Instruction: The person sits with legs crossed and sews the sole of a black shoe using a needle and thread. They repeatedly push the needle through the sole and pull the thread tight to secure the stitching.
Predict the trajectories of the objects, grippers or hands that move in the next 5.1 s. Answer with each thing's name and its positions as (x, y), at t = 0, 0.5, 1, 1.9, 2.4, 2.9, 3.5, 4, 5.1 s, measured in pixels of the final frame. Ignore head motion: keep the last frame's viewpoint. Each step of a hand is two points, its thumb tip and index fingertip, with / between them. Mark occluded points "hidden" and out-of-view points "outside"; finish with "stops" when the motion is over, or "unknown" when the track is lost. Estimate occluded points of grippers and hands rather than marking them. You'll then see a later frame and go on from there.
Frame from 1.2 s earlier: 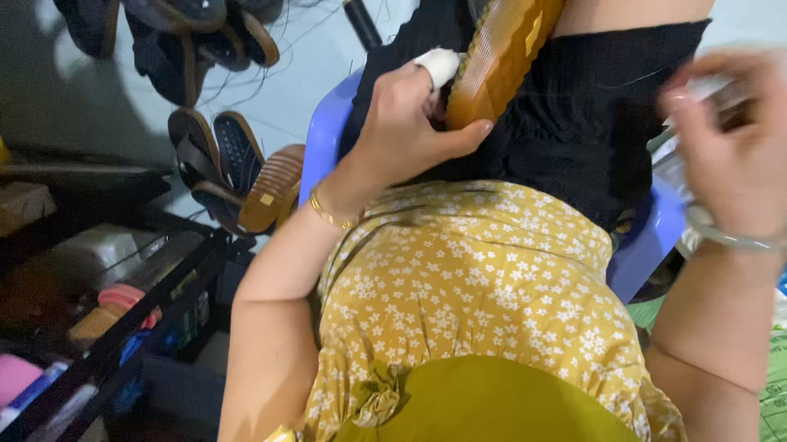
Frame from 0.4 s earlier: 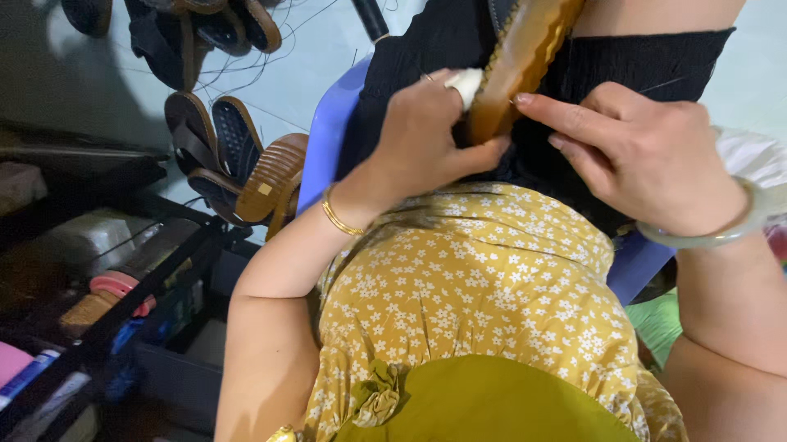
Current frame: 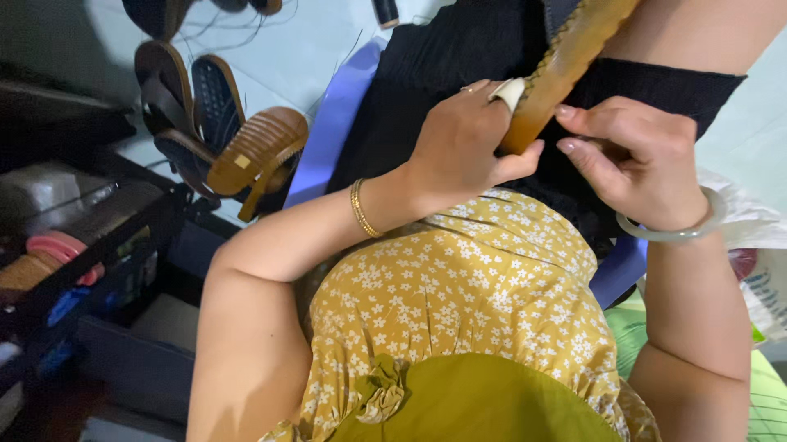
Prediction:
black shoe with tan rubber sole: (563, 68) (567, 64) (580, 71) (576, 78) (572, 91) (550, 93) (558, 99) (551, 88) (562, 68)
sewing awl with wooden handle: (607, 150) (606, 140) (577, 145) (580, 140) (584, 139) (564, 136) (682, 176) hidden hidden
black sewing thread: hidden hidden hidden hidden hidden (501, 115) (590, 135) hidden hidden
left hand: (538, 145)/(499, 132) (542, 143)/(507, 133) (544, 168)/(524, 122) (537, 169)/(523, 119) (503, 174)/(498, 164) (485, 132)/(486, 101) (533, 159)/(530, 87) (540, 146)/(515, 53) (541, 149)/(555, 46)
right hand: (566, 144)/(564, 126) (562, 140)/(574, 121) (567, 152)/(584, 111) (563, 154)/(590, 104) (562, 154)/(606, 98) (546, 150)/(584, 98) (664, 184)/(698, 121) unknown

